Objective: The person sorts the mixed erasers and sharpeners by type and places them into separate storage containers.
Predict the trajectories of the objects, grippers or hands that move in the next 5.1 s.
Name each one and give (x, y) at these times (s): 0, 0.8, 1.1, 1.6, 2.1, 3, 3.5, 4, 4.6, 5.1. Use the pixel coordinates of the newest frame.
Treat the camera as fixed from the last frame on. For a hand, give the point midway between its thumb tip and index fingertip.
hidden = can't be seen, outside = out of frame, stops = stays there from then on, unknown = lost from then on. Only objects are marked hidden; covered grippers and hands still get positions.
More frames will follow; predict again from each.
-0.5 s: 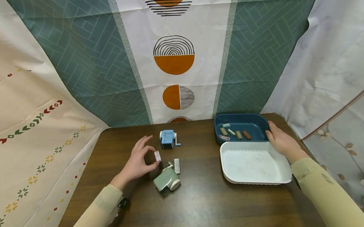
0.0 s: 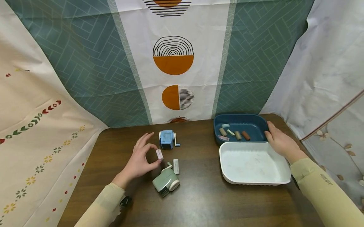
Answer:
small pink eraser: (159, 154) (167, 152) (172, 150) (181, 148) (191, 146) (216, 136) (224, 130) (231, 127) (233, 128) (235, 128)
left hand: (157, 157) (164, 154) (169, 153) (177, 151) (187, 149) (213, 138) (222, 132) (229, 127) (231, 118) (221, 120)

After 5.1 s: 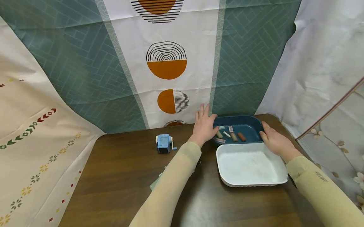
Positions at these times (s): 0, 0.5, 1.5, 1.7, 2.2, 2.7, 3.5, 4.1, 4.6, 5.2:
long white eraser: (173, 171) (173, 171) (173, 171) (173, 171) (173, 171) hidden hidden hidden (177, 158) (185, 153)
left hand: (216, 122) (213, 127) (186, 160) (180, 165) (174, 169) (175, 171) (175, 174) (174, 174) (177, 161) (185, 155)

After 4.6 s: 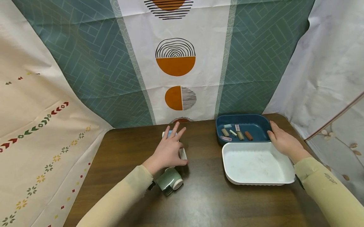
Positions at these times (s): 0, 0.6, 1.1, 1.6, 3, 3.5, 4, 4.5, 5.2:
long white eraser: (183, 154) (191, 149) (211, 145) (233, 136) (259, 136) stops
left hand: (183, 157) (192, 152) (211, 148) (231, 142) (240, 125) (230, 130) (200, 147) (179, 170) (172, 178)

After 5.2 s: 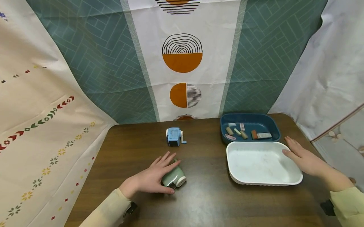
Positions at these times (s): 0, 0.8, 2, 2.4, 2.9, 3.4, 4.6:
green crank pencil sharpener: (173, 178) (173, 178) (174, 179) (175, 179) (176, 178) (178, 172) (218, 155)
left hand: (176, 176) (178, 183) (176, 183) (177, 184) (178, 181) (180, 174) (221, 155)

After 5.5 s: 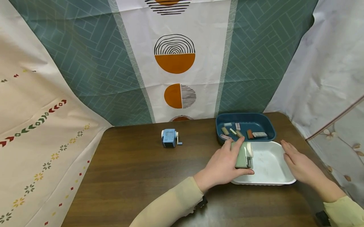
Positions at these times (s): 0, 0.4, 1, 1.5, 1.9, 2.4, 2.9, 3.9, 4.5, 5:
green crank pencil sharpener: (243, 156) (250, 158) (262, 160) (267, 158) (272, 161) (271, 161) (269, 161) stops
left hand: (247, 154) (256, 159) (263, 164) (267, 160) (273, 163) (272, 161) (269, 161) (259, 155) (226, 150) (192, 143)

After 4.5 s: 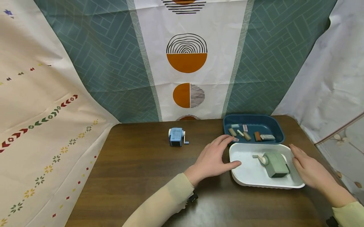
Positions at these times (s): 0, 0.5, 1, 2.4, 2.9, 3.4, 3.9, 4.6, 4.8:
left hand: (236, 150) (200, 143) (181, 135) (177, 138) (177, 138) (177, 139) (177, 140) (178, 139) (180, 139)

